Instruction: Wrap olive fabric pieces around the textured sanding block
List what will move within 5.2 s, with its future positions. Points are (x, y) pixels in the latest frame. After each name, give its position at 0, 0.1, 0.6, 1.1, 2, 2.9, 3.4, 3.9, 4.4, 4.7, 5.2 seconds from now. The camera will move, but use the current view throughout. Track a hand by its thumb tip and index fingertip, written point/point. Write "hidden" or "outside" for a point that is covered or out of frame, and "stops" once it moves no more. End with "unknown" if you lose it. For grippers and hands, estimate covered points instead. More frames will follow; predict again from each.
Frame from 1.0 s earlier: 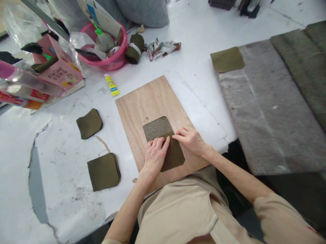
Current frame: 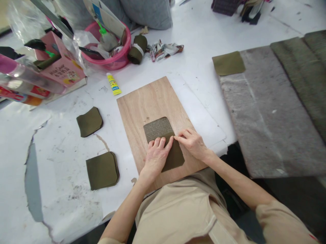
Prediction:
olive fabric piece: (170, 154) (170, 154) (167, 154) (166, 152) (166, 158) (165, 162) (164, 164) (149, 164) (100, 170) stops
left hand: (165, 148)/(172, 137) (165, 148)/(172, 137) (158, 150)/(162, 141) (151, 153)/(154, 144) (155, 150)/(157, 142) (155, 155)/(159, 156) (154, 157)/(158, 158) (132, 165)/(136, 165) (89, 174)/(91, 168) (87, 177)/(90, 170) (92, 174)/(88, 168)
right hand: (179, 140)/(174, 138) (180, 140)/(175, 137) (181, 142)/(173, 138) (175, 140)/(173, 138) (170, 146)/(168, 146) (167, 142)/(163, 144) (163, 144)/(163, 144) (159, 146)/(161, 144) stops

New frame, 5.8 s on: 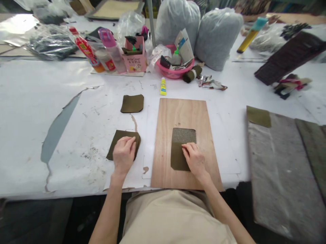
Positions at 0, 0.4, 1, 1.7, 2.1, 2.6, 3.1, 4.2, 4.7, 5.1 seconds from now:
left hand: (135, 144)/(136, 139) (175, 146)/(176, 143) (175, 145)/(177, 141) (176, 145)/(175, 144) (176, 145)/(175, 144) (176, 145)/(170, 144) (174, 143)/(174, 142) (171, 145)/(176, 143) stops
right hand: (185, 149)/(182, 147) (184, 145)/(183, 146) (183, 147)/(184, 147) (195, 149)/(195, 148) (187, 147)/(186, 144) (182, 145)/(180, 143) stops

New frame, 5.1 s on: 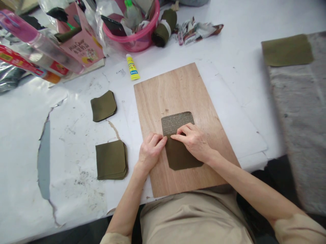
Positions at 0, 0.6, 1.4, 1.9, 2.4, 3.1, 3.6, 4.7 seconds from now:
olive fabric piece: (183, 152) (183, 152) (185, 153) (185, 152) (185, 153) (187, 153) (187, 152) (190, 153)
left hand: (163, 142)/(167, 138) (162, 144)/(165, 139) (166, 145)/(170, 137) (167, 146)/(172, 136) (167, 145)/(175, 136) (171, 144)/(180, 135) (174, 143)/(184, 134) (180, 142)/(192, 132)
right hand: (178, 137)/(173, 137) (176, 139)/(172, 137) (181, 136)/(178, 137) (183, 136)/(179, 137) (191, 135)/(185, 136) (194, 135)/(188, 136) (198, 134)/(191, 133) (204, 136)/(197, 132)

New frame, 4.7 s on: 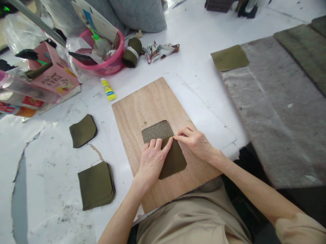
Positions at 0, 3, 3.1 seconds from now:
olive fabric piece: (171, 159) (165, 172) (149, 179)
right hand: (180, 139)/(174, 138) (172, 168)/(166, 164) (175, 160)/(172, 158)

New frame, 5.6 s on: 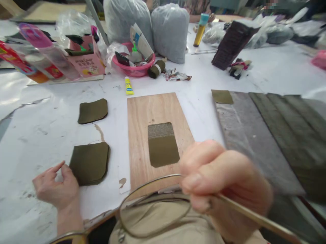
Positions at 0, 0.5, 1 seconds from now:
metal-framed eyeglasses: hidden (149, 149) (167, 111)

